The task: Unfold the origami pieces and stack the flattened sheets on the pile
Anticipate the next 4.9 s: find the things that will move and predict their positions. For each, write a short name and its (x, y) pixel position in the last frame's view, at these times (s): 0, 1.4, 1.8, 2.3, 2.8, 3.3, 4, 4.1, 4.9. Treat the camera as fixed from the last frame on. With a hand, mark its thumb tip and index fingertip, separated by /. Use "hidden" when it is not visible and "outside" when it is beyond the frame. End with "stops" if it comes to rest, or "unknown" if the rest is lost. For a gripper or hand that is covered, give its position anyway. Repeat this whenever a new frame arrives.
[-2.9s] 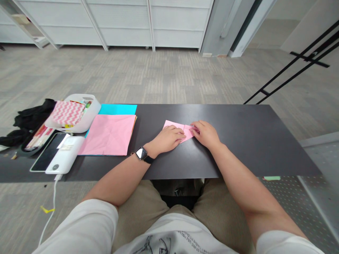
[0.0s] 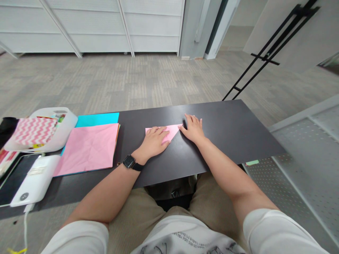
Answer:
left hand: (169, 141)/(170, 133) (165, 136)/(170, 134) (164, 136)/(169, 134) (164, 136)/(169, 134) (163, 135)/(167, 128) (166, 141)/(166, 134) (168, 142)/(169, 136) (168, 142)/(169, 136) (169, 137)/(169, 133)
right hand: (180, 126)/(184, 115) (177, 130)/(176, 121) (172, 137)/(171, 125) (169, 143)/(168, 125) (174, 134)/(173, 133) (184, 127)/(181, 127) (178, 135)/(172, 133) (179, 135)/(171, 134) (176, 133)/(173, 133)

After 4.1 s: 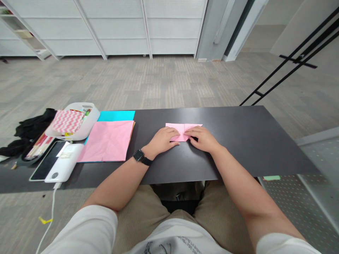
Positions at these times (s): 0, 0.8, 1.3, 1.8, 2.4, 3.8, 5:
folded pink origami paper: (182, 131) (179, 129) (184, 121) (187, 129) (189, 131) (178, 129) (178, 134)
left hand: (179, 143)/(181, 137) (180, 138)/(181, 134) (174, 129)/(171, 130) (178, 131)/(175, 133) (177, 133)/(174, 135) (176, 142)/(177, 133) (178, 141)/(179, 143)
right hand: (191, 138)/(182, 136) (189, 135)/(185, 134) (205, 126)/(203, 114) (191, 131)/(194, 128) (196, 129)/(197, 132) (192, 138)/(184, 136) (191, 135)/(188, 136)

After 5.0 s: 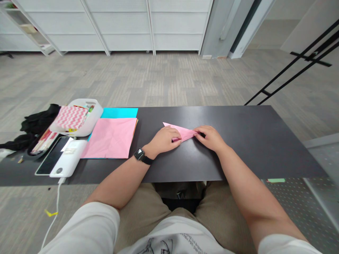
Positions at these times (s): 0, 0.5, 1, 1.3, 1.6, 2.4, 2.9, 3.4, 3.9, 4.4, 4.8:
left hand: (181, 141)/(182, 142) (179, 139)/(180, 135) (180, 140)/(184, 133) stops
right hand: (195, 135)/(192, 135) (194, 132)/(191, 130) (195, 131)/(193, 128) (195, 130)/(193, 128) (201, 127)/(199, 123) (182, 141)/(185, 124) (184, 139)/(189, 123) (191, 134)/(196, 120) (206, 125)/(209, 119) (188, 135)/(194, 121) (201, 128)/(208, 118)

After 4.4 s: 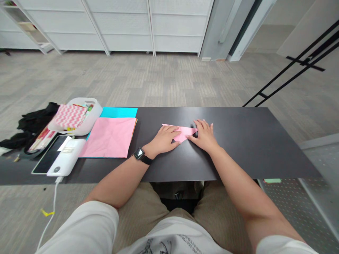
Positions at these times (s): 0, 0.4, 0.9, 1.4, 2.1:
folded pink origami paper: (182, 133) (183, 133) (183, 133) (182, 134) (183, 120)
left hand: (180, 142)/(182, 133) (180, 142)/(182, 133) (181, 140)/(182, 134) (179, 143)/(183, 135) (180, 133)/(176, 123)
right hand: (187, 135)/(194, 121) (200, 129)/(206, 119) (190, 133)/(191, 125) (192, 135)/(191, 132) (199, 126)/(199, 128)

